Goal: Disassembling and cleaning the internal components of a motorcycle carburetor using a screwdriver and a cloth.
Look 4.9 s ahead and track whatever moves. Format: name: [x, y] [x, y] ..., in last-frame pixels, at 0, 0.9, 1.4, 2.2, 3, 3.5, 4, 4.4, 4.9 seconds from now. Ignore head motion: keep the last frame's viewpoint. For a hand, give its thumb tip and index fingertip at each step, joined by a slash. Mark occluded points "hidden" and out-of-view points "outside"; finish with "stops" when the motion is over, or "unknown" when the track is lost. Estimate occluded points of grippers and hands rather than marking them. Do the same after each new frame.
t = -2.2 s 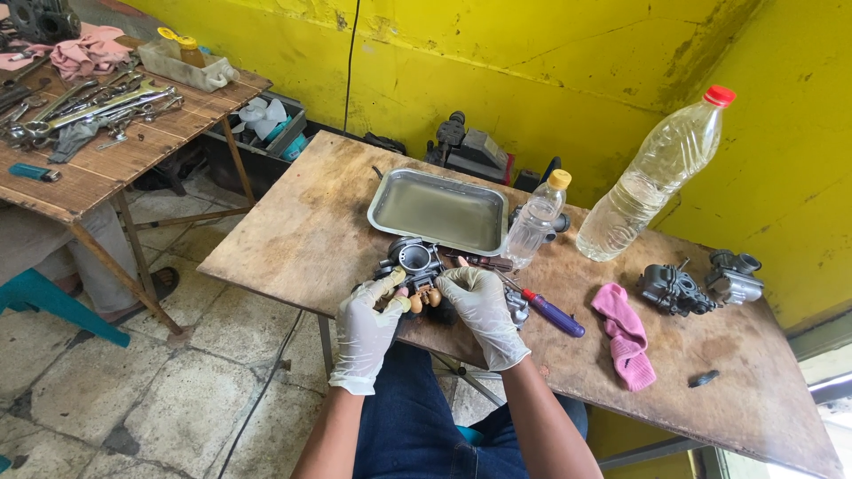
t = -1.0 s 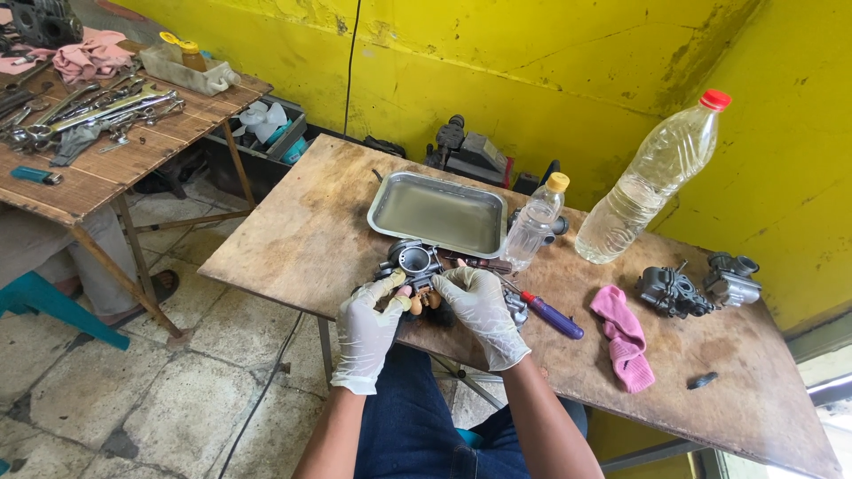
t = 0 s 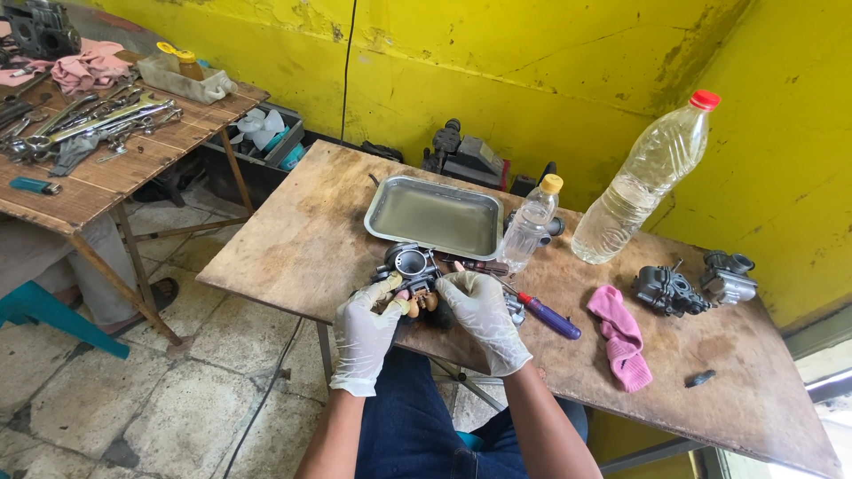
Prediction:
metal carburetor float bowl: [514, 310] [501, 307] [505, 307] [425, 306] [424, 297] [425, 294] [429, 300] [429, 306] [426, 309]
left hand: [411, 293]/[398, 278] [412, 291]/[399, 277] [411, 291]/[398, 277] [409, 289]/[398, 274] [412, 297]/[404, 279] [426, 313]/[404, 278] [422, 306]/[404, 279] [419, 313]/[405, 282] [409, 307]/[402, 288]
right hand: [434, 283]/[436, 287] [502, 326]/[503, 288] [506, 323]/[506, 287] [440, 319]/[432, 303] [435, 307]/[432, 297] [432, 308]/[429, 296] [418, 323]/[440, 277] [439, 287]/[433, 273] [431, 288]/[428, 279]

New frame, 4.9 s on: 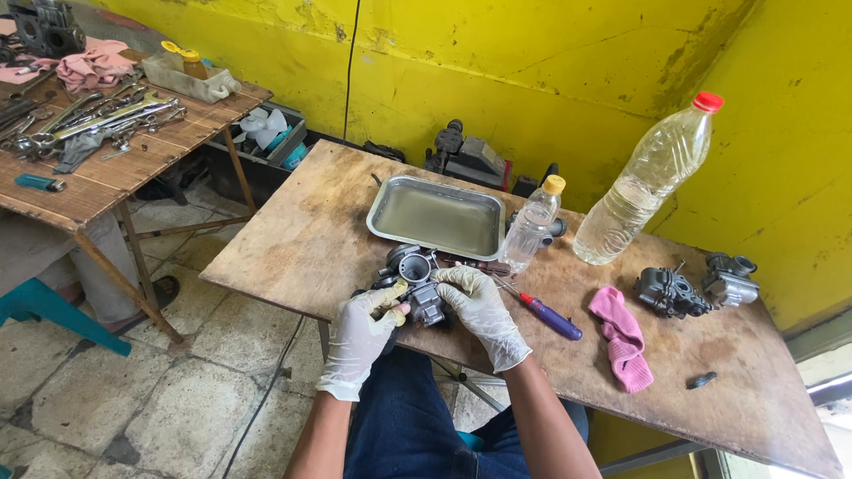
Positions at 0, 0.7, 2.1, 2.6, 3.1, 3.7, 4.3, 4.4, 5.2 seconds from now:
left hand: [410, 307]/[403, 287] [425, 323]/[404, 282] [427, 316]/[411, 284] [428, 317]/[411, 284] [427, 318]/[411, 284] [426, 318]/[412, 284] [421, 316]/[411, 285] [422, 314]/[411, 286] [417, 309]/[408, 286]
right hand: [432, 287]/[429, 279] [431, 285]/[430, 276] [460, 298]/[456, 291] [451, 292]/[449, 287] [452, 298]/[452, 295] [450, 292]/[450, 289] [442, 281]/[444, 266] [438, 286]/[434, 269] [441, 284]/[441, 281]

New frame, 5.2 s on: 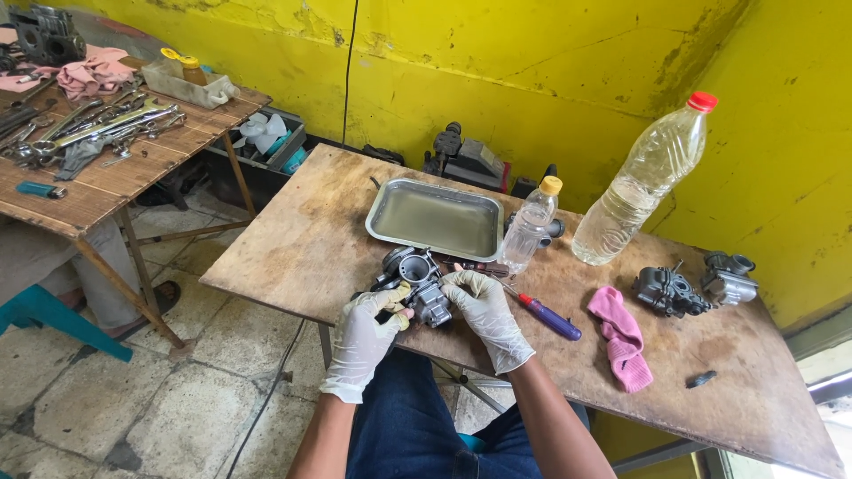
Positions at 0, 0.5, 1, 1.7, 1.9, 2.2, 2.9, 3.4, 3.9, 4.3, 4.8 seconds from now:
purple and red screwdriver: [543, 313] [543, 313] [543, 313] [543, 313] [543, 313] [543, 313] [543, 313] [543, 313] [526, 299] [535, 297] [535, 308]
left hand: [417, 310]/[407, 288] [415, 311]/[406, 289] [414, 312]/[408, 286] [422, 317]/[418, 282] [425, 315]/[419, 278] [426, 322]/[421, 279] [442, 328]/[420, 281] stops
right hand: [441, 285]/[441, 282] [438, 286]/[440, 285] [440, 284]/[440, 284] [444, 276]/[443, 276] [443, 276]/[441, 277] [442, 281]/[442, 281] [442, 281]/[441, 281] [491, 276]/[483, 268] [516, 307]/[520, 292] [532, 303]/[532, 294] [519, 306]/[519, 296]

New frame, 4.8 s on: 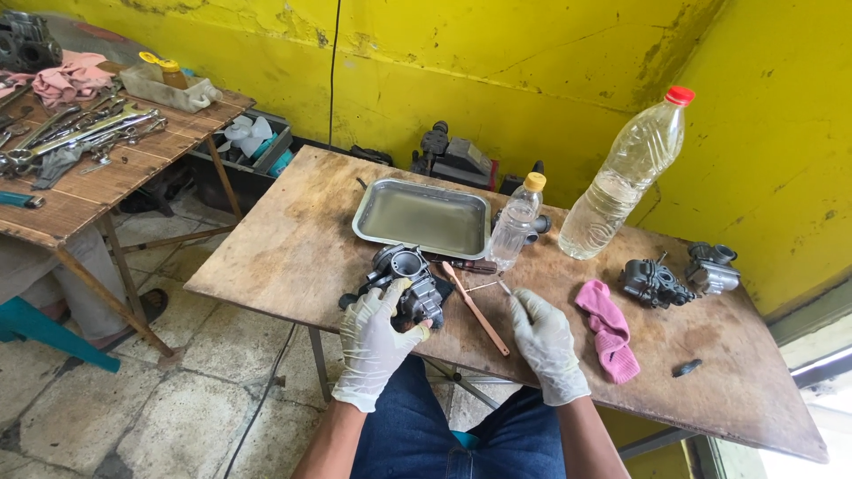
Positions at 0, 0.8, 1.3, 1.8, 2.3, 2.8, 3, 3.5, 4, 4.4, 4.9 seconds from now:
purple and red screwdriver: [522, 305] [548, 318] [559, 320] [526, 328] [525, 321] [546, 325] [545, 323] [516, 296] [494, 287] [487, 285] [513, 286]
right hand: [508, 303]/[507, 293] [569, 318]/[547, 297] [589, 332]/[576, 315] [547, 345]/[563, 324] [599, 329]/[607, 321] [609, 319]/[608, 322] [606, 317]/[602, 323] [556, 288]/[563, 285] [512, 275]/[510, 266] [501, 278]/[498, 270] [524, 267]/[519, 261]

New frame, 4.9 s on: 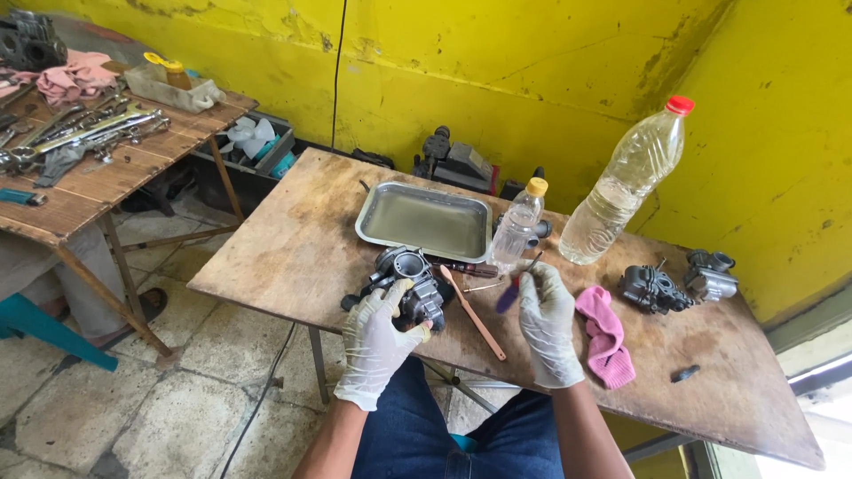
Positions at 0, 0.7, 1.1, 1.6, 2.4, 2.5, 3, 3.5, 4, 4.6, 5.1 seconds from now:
purple and red screwdriver: [514, 289] [509, 301] [484, 337] [481, 333] [480, 335] [479, 333] [476, 329] [473, 313] [481, 328] [479, 332] [464, 306]
right hand: [524, 271]/[519, 265] [504, 305]/[509, 285] [483, 342]/[476, 324] [479, 339]/[469, 321] [477, 340]/[468, 321] [475, 340]/[468, 319] [475, 333]/[471, 315] [497, 331]/[476, 311] [480, 335]/[468, 310] [476, 340]/[470, 313] [487, 331]/[472, 307]

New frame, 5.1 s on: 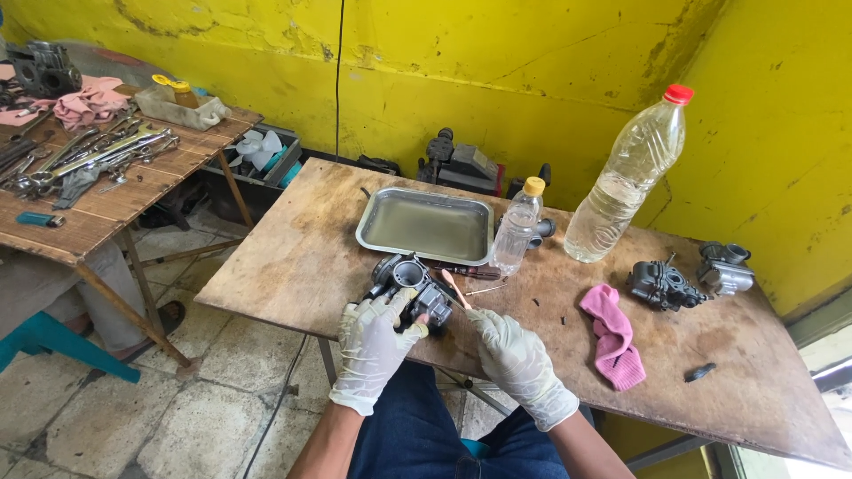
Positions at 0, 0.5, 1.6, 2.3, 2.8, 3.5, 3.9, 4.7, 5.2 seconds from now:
purple and red screwdriver: [466, 310] [483, 328] [482, 317] [488, 322] stops
left hand: [426, 317]/[414, 291] [421, 319]/[416, 291] [412, 318]/[408, 295] [406, 316]/[406, 291] stops
right hand: [490, 335]/[473, 310] [472, 338]/[468, 316] [487, 329]/[484, 306] [488, 336]/[504, 327] [494, 338]/[498, 324] [505, 353]/[517, 332] [513, 326]/[524, 322] [516, 322]/[513, 347] [509, 336]/[519, 331]

